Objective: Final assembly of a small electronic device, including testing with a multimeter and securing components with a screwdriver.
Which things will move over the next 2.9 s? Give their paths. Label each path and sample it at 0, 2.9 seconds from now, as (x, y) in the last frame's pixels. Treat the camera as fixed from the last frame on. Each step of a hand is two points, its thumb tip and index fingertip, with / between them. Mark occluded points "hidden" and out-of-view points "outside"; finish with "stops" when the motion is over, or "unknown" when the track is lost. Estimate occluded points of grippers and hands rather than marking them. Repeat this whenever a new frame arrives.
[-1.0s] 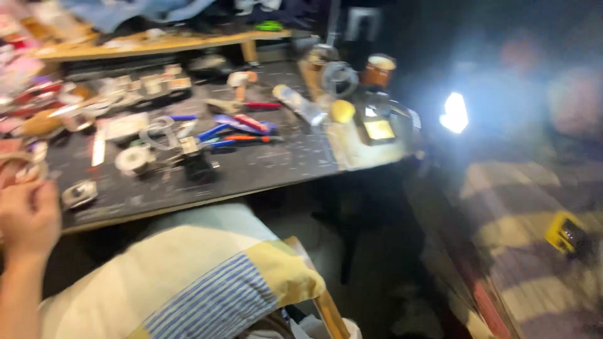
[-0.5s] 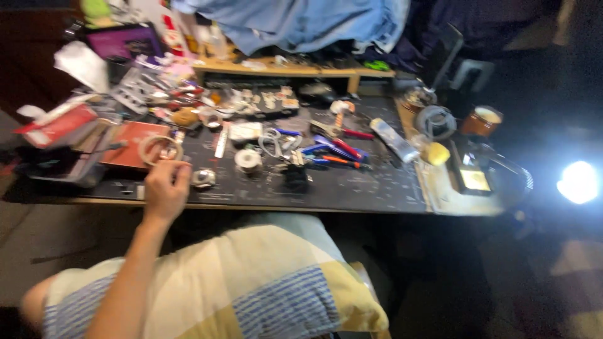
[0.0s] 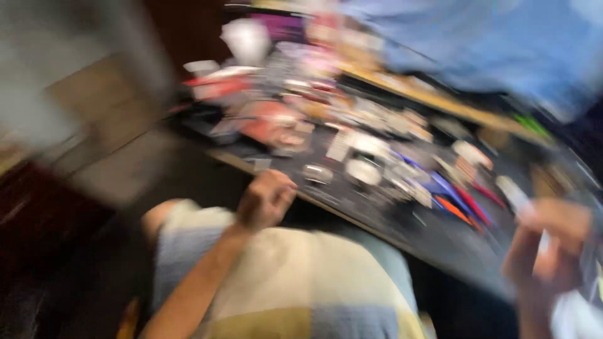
left hand: (287, 190)/(290, 189) (158, 271)/(157, 240)
right hand: (535, 223)/(528, 222) (251, 227)/(243, 215)

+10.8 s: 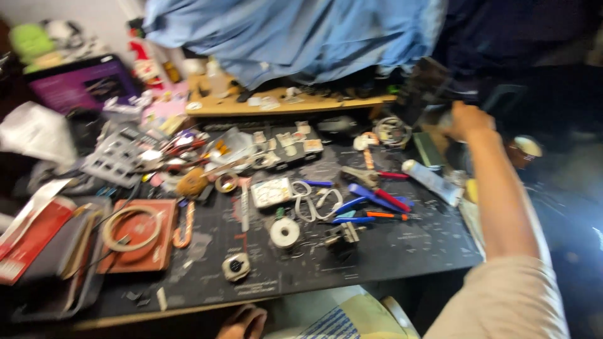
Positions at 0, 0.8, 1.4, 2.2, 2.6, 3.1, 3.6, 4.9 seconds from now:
small translucent plastic container with hinged lid: (449, 122) (311, 285) (269, 291) (269, 292) (267, 290) (268, 287) stops
left hand: (262, 318)/(265, 315) (287, 329)/(264, 290) (274, 316)/(246, 275) (282, 307)/(254, 279) (272, 308)/(256, 276) (275, 303)/(258, 276) (255, 322)/(259, 282) (275, 291)/(269, 276)
right hand: (444, 133)/(457, 114) (321, 311)/(291, 264) (274, 328)/(261, 271) outside (286, 296)/(275, 278) (290, 287)/(271, 285) (282, 288)/(271, 282) (282, 283)/(274, 276)

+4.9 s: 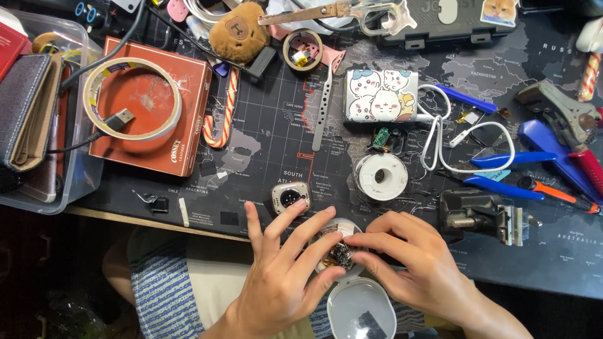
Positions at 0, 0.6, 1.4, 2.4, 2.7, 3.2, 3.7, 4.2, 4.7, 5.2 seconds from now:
small translucent plastic container with hinged lid: (339, 250) (341, 251) (331, 262) (330, 244) (329, 241) (331, 242) (330, 237) (330, 236) (333, 249) (336, 246)
left hand: (347, 268)/(341, 236) (344, 260)/(335, 247) (340, 264)/(332, 256) (336, 263)/(338, 249) (336, 260)/(339, 248) (335, 267)/(339, 250) (335, 261)/(339, 250) (334, 265)/(339, 246) (350, 295)/(337, 243) (352, 305)/(334, 237)
right hand: (357, 251)/(347, 237) (360, 261)/(359, 253) (347, 271)/(360, 271) (349, 262)/(350, 260) (349, 262)/(349, 261) (347, 269)/(347, 259) (342, 264)/(340, 258) (351, 256)/(356, 249) (370, 264)/(366, 250) (361, 271)/(362, 254)

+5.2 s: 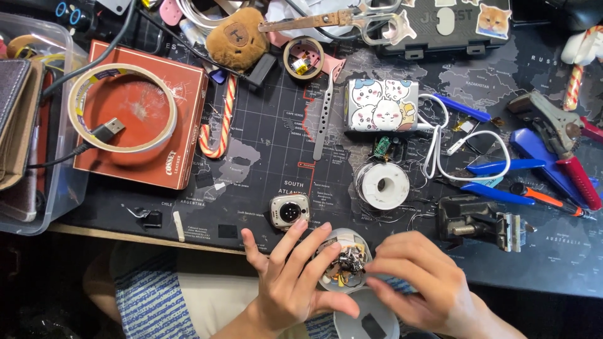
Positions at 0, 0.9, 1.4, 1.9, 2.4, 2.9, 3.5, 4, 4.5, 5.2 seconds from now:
small translucent plastic container with hinged lid: (342, 260) (343, 264) (346, 271) (346, 272) (266, 258) (230, 180) stops
clump of small metal screws and parts: (351, 260) (385, 274) (404, 250) (400, 241) (402, 237) (394, 241) (392, 263) (395, 293) (396, 299) (394, 301)
left hand: (358, 318)/(336, 248) (363, 322)/(337, 250) outside/(339, 254) (361, 333)/(341, 263) (295, 308)/(255, 264) (280, 196)/(215, 196) outside/(357, 282) (395, 325)/(381, 297) (393, 323)/(389, 289) (389, 320)/(376, 303)
right hand: (365, 282)/(365, 265) (381, 287)/(397, 272) (408, 255)/(414, 225) (407, 251)/(403, 217) (409, 246)/(406, 215) (394, 257)/(395, 218) (393, 281)/(395, 240) (401, 284)/(403, 273) (402, 292)/(394, 261) (402, 306)/(396, 263)

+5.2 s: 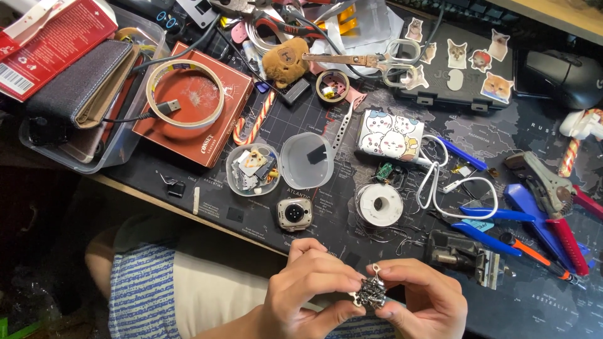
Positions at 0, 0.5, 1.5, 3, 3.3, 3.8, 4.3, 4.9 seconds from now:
clump of small metal screws and parts: (371, 293) (375, 300) (370, 301) (364, 252) stops
left hand: (363, 306)/(355, 288) (353, 304)/(362, 302) (357, 313)/(349, 302) (341, 243)/(342, 240) (337, 235)/(343, 230) (345, 229)/(350, 226) (325, 249)/(327, 252) (333, 239)/(337, 240)
right hand: (379, 308)/(381, 272) (381, 316)/(383, 291) (371, 308)/(383, 294) (358, 266)/(373, 273) (359, 260)/(368, 267) (357, 258)/(366, 257) (353, 267)/(367, 260) (354, 279)/(371, 256)

